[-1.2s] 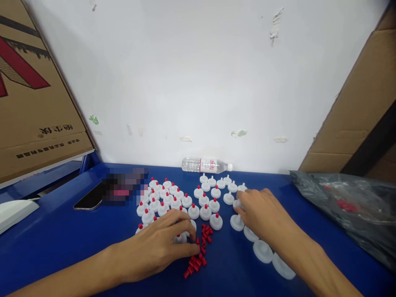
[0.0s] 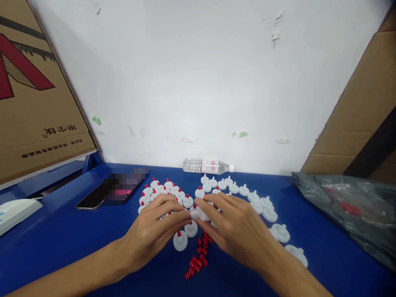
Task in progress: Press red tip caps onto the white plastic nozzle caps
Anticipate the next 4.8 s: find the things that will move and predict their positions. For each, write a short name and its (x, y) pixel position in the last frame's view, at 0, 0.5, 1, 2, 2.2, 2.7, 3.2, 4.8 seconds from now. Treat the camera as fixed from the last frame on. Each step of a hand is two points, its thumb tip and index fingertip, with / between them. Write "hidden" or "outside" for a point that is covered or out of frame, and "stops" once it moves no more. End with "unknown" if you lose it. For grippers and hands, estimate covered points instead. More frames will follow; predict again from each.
white nozzle cap: (199, 214) (196, 219) (194, 225) (190, 253) (191, 248) (185, 238) stops
red tip cap: (189, 219) (189, 221) (184, 220) (187, 238) (185, 237) (182, 229) stops
white nozzle cap: (238, 223) (238, 223) (238, 223) (238, 223) (238, 223) (238, 223) (238, 223) (229, 200)
left hand: (184, 219)/(193, 215) (179, 218)/(194, 214) (184, 221)/(189, 219) (186, 238)/(188, 246) (189, 236)/(187, 241) (187, 227)/(184, 231) (188, 238)/(197, 240) (182, 234)/(191, 241)
right hand: (199, 216)/(197, 203) (192, 224)/(192, 204) (188, 235)/(191, 213) (218, 198)/(210, 193) (216, 199)/(209, 194) (226, 188)/(232, 199) (241, 225)/(231, 212) (230, 202)/(227, 194)

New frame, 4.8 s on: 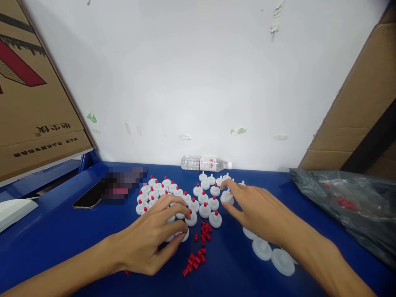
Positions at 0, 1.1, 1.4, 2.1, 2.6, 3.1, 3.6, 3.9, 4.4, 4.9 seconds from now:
white nozzle cap: (227, 197) (223, 201) (224, 193) (203, 207) (205, 203) (199, 208) (201, 208) (225, 185) (233, 189) (226, 203)
red tip cap: (127, 272) (112, 294) hidden hidden hidden (189, 206) (192, 209) (215, 184) (224, 185) (225, 196)
left hand: (180, 232)/(189, 239) (111, 293)/outside unknown
right hand: (228, 199)/(224, 190) (223, 206)/(219, 195) (223, 196)/(219, 191) (202, 212)/(201, 202) (200, 210)/(200, 195) (195, 219)/(195, 199) (200, 208)/(197, 202) (222, 185)/(221, 183) (231, 184)/(229, 185) (228, 196)/(228, 204)

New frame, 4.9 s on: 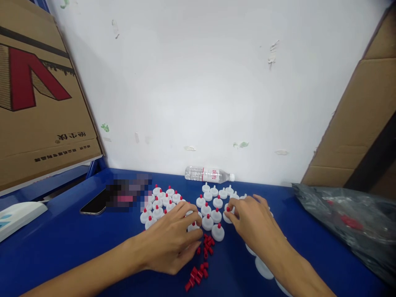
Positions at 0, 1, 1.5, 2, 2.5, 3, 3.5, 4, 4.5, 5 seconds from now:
white nozzle cap: hidden (225, 203) (224, 195) (206, 213) (207, 215) (202, 214) (201, 216) (231, 196) (231, 205) (230, 207)
red tip cap: hidden (204, 238) hidden hidden hidden hidden (191, 215) (221, 190) (232, 198) (232, 202)
left hand: (197, 241)/(200, 241) (202, 254)/(203, 247) (199, 231)/(205, 232) (194, 220)/(204, 219) (192, 216)/(199, 213) (191, 213)/(199, 211) (193, 216)/(195, 226) (201, 227)/(211, 225) (200, 249)/(213, 260) (200, 251)/(212, 260)
right hand: (231, 209)/(232, 217) (223, 205)/(228, 219) (226, 199)/(220, 190) (223, 219)/(197, 203) (217, 219)/(195, 203) (216, 220)/(192, 209) (214, 226)/(200, 230) (234, 203)/(219, 201) (233, 203)/(235, 212) (235, 199)/(232, 196)

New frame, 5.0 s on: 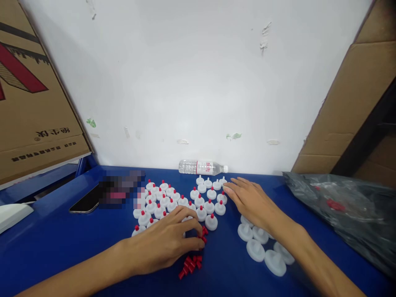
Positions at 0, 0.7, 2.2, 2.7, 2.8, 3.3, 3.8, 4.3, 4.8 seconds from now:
white nozzle cap: hidden (234, 183) (191, 206) (194, 207) (196, 206) (214, 202) (227, 199) (230, 198) (230, 198)
red tip cap: (203, 240) (199, 237) (186, 203) (188, 205) (191, 201) (226, 181) (227, 185) (229, 188) (231, 192)
left hand: (192, 241)/(203, 249) (197, 239)/(200, 244) (181, 205)/(188, 207) (184, 208)/(188, 206) (182, 207)/(187, 206) (197, 241)/(201, 241) (198, 246)/(200, 245) stops
right hand: (227, 190)/(224, 187) (227, 183)/(230, 181) (197, 217)/(185, 208) (201, 213)/(188, 208) (204, 209)/(192, 204) (222, 184)/(226, 196) (223, 187)/(232, 202) (230, 188)/(237, 199) (231, 179)/(234, 188)

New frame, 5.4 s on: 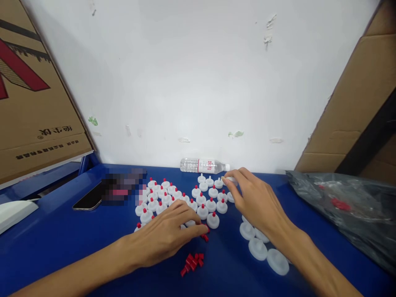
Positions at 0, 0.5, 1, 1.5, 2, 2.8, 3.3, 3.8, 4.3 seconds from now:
white nozzle cap: (230, 180) (220, 184) (216, 191) (209, 195) (202, 203) (197, 206) (191, 203) (217, 188) (223, 188)
red tip cap: (205, 230) (198, 219) hidden hidden hidden (187, 200) (185, 204) (206, 183) (239, 177)
left hand: (191, 227)/(209, 232) (187, 221)/(209, 225) (185, 219)/(206, 224) (181, 213)/(201, 217) (180, 207)/(194, 208) (183, 201)/(189, 199) (182, 206)/(188, 212) (184, 207)/(198, 202) (193, 225)/(207, 225)
right hand: (227, 180)/(227, 181) (221, 186)/(215, 183) (219, 195)/(207, 187) (218, 200)/(201, 192) (210, 206)/(193, 198) (210, 206)/(190, 202) (205, 212)/(185, 208) (216, 196)/(206, 193) (233, 181)/(233, 190)

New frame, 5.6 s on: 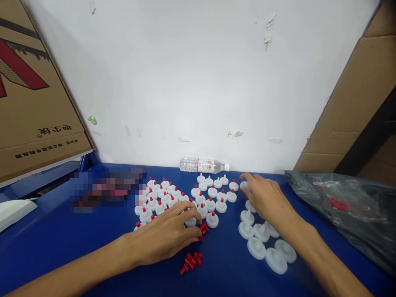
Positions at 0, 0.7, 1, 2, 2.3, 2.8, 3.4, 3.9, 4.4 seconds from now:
white nozzle cap: (244, 185) (232, 170) (216, 185) (205, 198) (205, 202) (203, 208) (204, 212) (201, 213) (200, 216)
red tip cap: (200, 229) (198, 228) (193, 214) (194, 208) (194, 210) (193, 209) (191, 212) (190, 215) (189, 219)
left hand: (195, 238)/(202, 238) (197, 231)/(199, 232) (191, 216)/(194, 217) (192, 213)/(195, 211) (192, 213)/(197, 210) (188, 209)/(195, 208) (180, 207)/(196, 212) (182, 209)/(194, 216) (185, 211)/(194, 219)
right hand: (245, 187)/(241, 179) (230, 174)/(228, 165) (215, 190)/(207, 178) (210, 202)/(203, 208) (209, 205)/(199, 207) (205, 213)/(200, 211) (196, 221)/(200, 214) (194, 223)/(199, 219) (191, 227)/(195, 221)

